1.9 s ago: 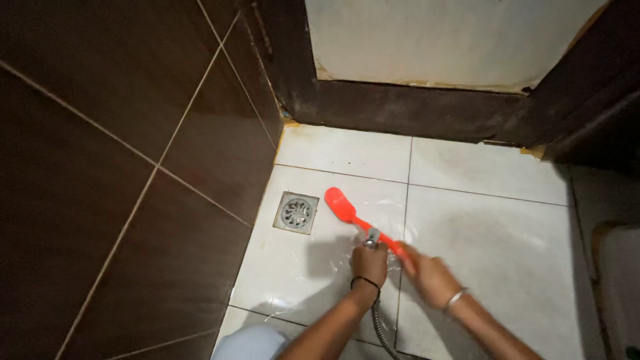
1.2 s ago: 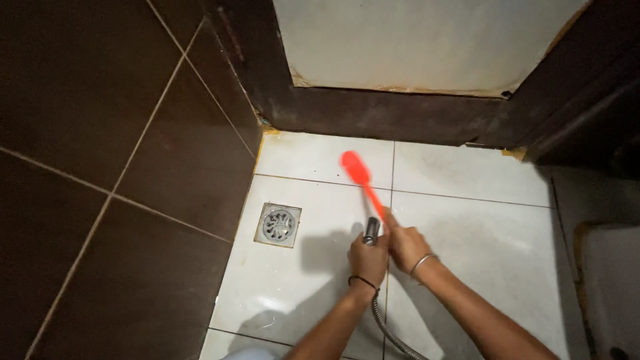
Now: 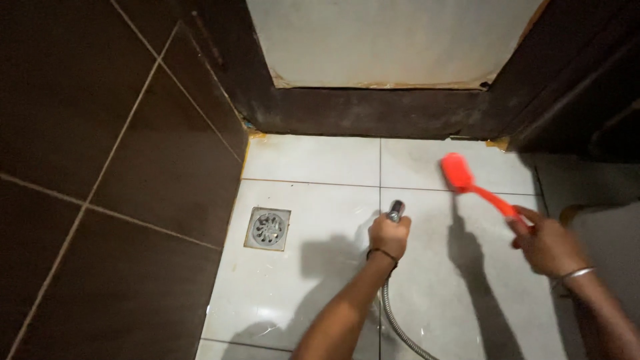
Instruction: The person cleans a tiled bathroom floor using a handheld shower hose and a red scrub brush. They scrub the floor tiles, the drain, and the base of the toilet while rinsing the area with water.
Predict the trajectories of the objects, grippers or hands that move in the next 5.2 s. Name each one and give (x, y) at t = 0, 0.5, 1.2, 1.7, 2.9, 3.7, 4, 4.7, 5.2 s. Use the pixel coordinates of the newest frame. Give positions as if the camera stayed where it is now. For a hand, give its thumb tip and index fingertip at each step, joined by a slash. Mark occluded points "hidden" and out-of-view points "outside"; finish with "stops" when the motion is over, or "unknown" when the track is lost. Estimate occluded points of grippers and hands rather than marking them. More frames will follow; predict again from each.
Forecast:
red long-handled scrub brush: (482, 193) (392, 169) (409, 161) (329, 138) (288, 158) (280, 188) (293, 158) (288, 170) (279, 210)
chrome handheld sprayer with metal hose: (396, 211) (396, 182) (350, 185) (322, 200) (311, 218) (311, 224) (310, 222) (301, 228) (304, 230)
left hand: (405, 218)/(395, 226) (406, 186)/(402, 193) (361, 188)/(356, 195) (337, 203)/(335, 209) (322, 219)/(326, 224) (321, 225)/(323, 225) (321, 224)/(325, 227) (312, 228)/(315, 231) (315, 231)/(318, 233)
right hand: (514, 221)/(517, 212) (415, 205)/(418, 192) (448, 188)/(451, 182) (364, 153)/(366, 146) (316, 177)/(333, 180) (321, 209)/(333, 205) (327, 164)/(344, 165) (327, 172)/(338, 168) (322, 204)/(334, 194)

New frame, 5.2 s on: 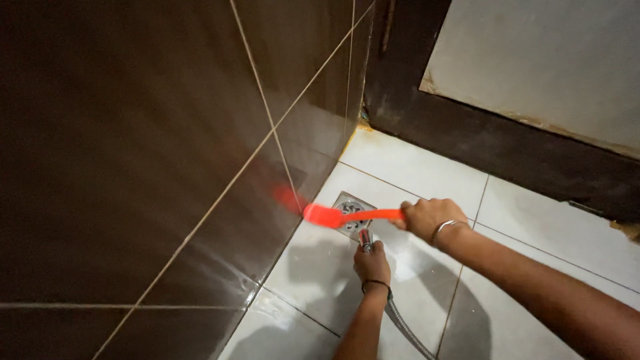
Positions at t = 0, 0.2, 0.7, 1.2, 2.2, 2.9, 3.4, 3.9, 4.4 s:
red long-handled scrub brush: (355, 216) (373, 190) (453, 204) (393, 219) (369, 218) (415, 192) (379, 200) (363, 184) (408, 174)
chrome handheld sprayer with metal hose: (366, 241) (369, 245) (385, 245) (388, 251) (376, 258) (383, 244) (370, 246) (369, 246) (374, 241)
left hand: (378, 246)/(378, 248) (380, 249)/(382, 254) (394, 250)/(395, 255) (398, 256)/(399, 262) (388, 261)/(387, 267) (394, 249)/(395, 253) (381, 250)/(382, 253) (381, 249)/(376, 243) (387, 246)/(388, 253)
right hand: (402, 221)/(412, 214) (409, 196)/(426, 199) (513, 237)/(511, 223) (425, 258)/(423, 246) (395, 260)/(388, 234) (435, 232)/(431, 211) (415, 232)/(417, 223) (389, 223)/(384, 206) (436, 204)/(431, 190)

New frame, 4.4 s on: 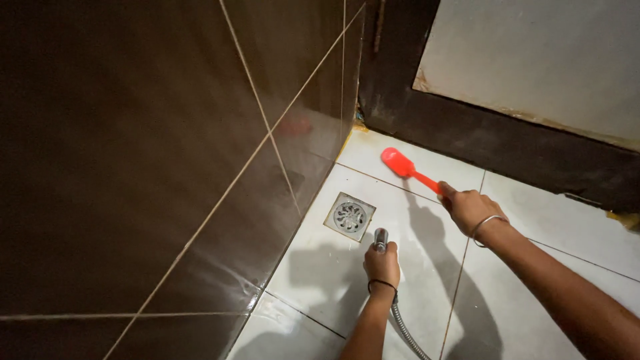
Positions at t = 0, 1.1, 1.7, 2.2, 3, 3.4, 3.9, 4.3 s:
red long-handled scrub brush: (415, 174) (373, 208) (318, 309) (353, 261) (426, 264) (489, 278) (409, 239) (469, 261)
chrome handheld sprayer with metal hose: (380, 241) (371, 253) (320, 321) (330, 316) (337, 318) (332, 312) (362, 285) (388, 286)
left hand: (393, 246)/(394, 253) (381, 256)/(383, 260) (329, 320)/(331, 315) (342, 317)/(351, 323) (348, 318)/(357, 327) (345, 313)/(351, 326) (375, 294)/(376, 300) (398, 293)/(400, 304)
right hand: (443, 204)/(438, 190) (418, 241)/(402, 216) (375, 325)/(365, 301) (400, 288)/(401, 267) (487, 303)/(479, 281) (545, 333)/(550, 315) (455, 277)/(455, 259) (494, 324)/(498, 298)

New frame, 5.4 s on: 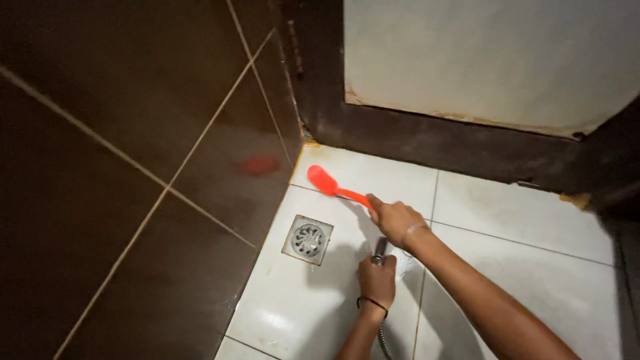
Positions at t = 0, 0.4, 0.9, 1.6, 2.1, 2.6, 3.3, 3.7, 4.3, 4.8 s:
red long-handled scrub brush: (343, 193) (527, 235) (557, 270) (578, 306) (582, 318) (583, 320) (587, 296) (528, 213) (547, 208) (440, 215)
chrome handheld sprayer with metal hose: (379, 251) (472, 270) (482, 275) (519, 274) (554, 262) (564, 261) (554, 252) (498, 232) (489, 241) (425, 240)
left hand: (390, 259)/(389, 269) (473, 284)/(460, 285) (481, 287)/(471, 283) (517, 283)/(505, 279) (555, 276)/(532, 264) (560, 273)/(543, 265) (558, 266)/(531, 257) (498, 247)/(484, 241) (495, 255)/(478, 252) (436, 252)/(421, 253)
right hand: (372, 212)/(369, 200) (561, 308)/(572, 286) (604, 342)/(608, 333) outside outside outside outside (556, 244)/(557, 241) (596, 245)/(599, 265) (460, 256)/(458, 235)

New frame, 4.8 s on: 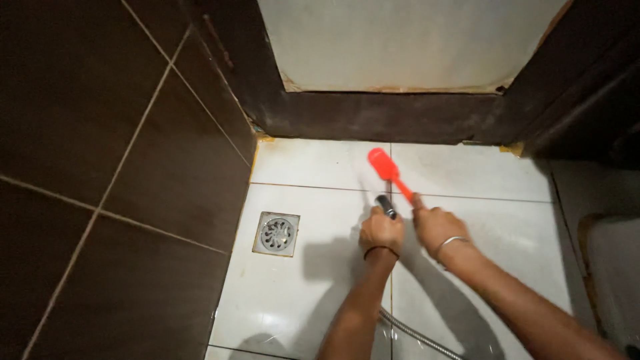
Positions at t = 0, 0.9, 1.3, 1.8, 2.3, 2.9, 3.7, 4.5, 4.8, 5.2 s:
red long-handled scrub brush: (397, 181) (296, 168) (368, 158) (407, 171) (336, 159) (270, 177) (310, 158) (312, 180) (284, 197) (274, 182)
chrome handheld sprayer with metal hose: (386, 207) (343, 228) (362, 209) (363, 205) (347, 225) (331, 235) (351, 230) (323, 234) (312, 239) (309, 243)
left hand: (396, 216)/(385, 220) (351, 235)/(348, 238) (371, 216)/(365, 223) (374, 212)/(369, 219) (357, 235)/(353, 239) (340, 241)/(341, 249) (359, 235)/(358, 243) (331, 239)/(332, 243) (318, 244)/(320, 247) (317, 246)/(319, 250)
right hand: (417, 217)/(417, 198) (320, 193)/(315, 175) (407, 177)/(406, 162) (447, 187)/(446, 172) (353, 180)/(356, 174) (304, 177)/(306, 171) (339, 173)/(346, 166) (342, 215)/(339, 196) (317, 205)/(335, 202) (307, 206)/(307, 192)

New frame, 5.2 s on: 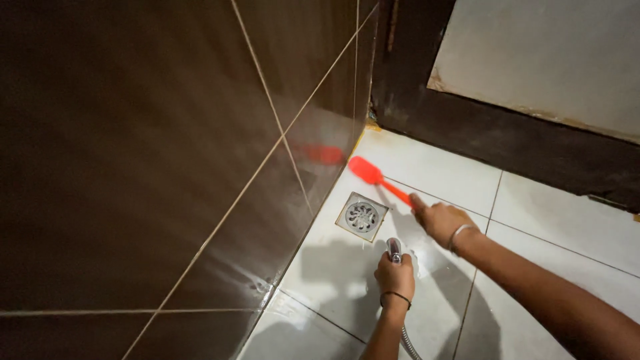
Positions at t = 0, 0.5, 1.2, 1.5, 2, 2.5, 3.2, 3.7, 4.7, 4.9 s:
red long-handled scrub brush: (385, 184) (388, 170) (350, 278) (373, 239) (366, 263) (435, 258) (432, 230) (461, 212) (402, 192) (405, 199)
chrome handheld sprayer with metal hose: (394, 251) (395, 252) (394, 281) (375, 279) (376, 282) (391, 281) (406, 285) (414, 283) (402, 279) (404, 272)
left hand: (403, 256)/(402, 260) (404, 257)/(403, 262) (402, 281)/(397, 281) (385, 284)/(385, 289) (386, 284)/(382, 282) (400, 286)/(396, 283) (414, 293)/(410, 293) (423, 292)/(419, 296) (409, 289)/(408, 292) (413, 281)/(412, 284)
right hand: (413, 215)/(412, 202) (413, 190)/(412, 181) (408, 281)/(395, 261) (427, 243)/(425, 226) (424, 273)/(422, 258) (517, 287)/(496, 280) (484, 284)/(477, 250) (484, 264)/(488, 236) (425, 230)/(425, 210) (439, 224)/(441, 207)

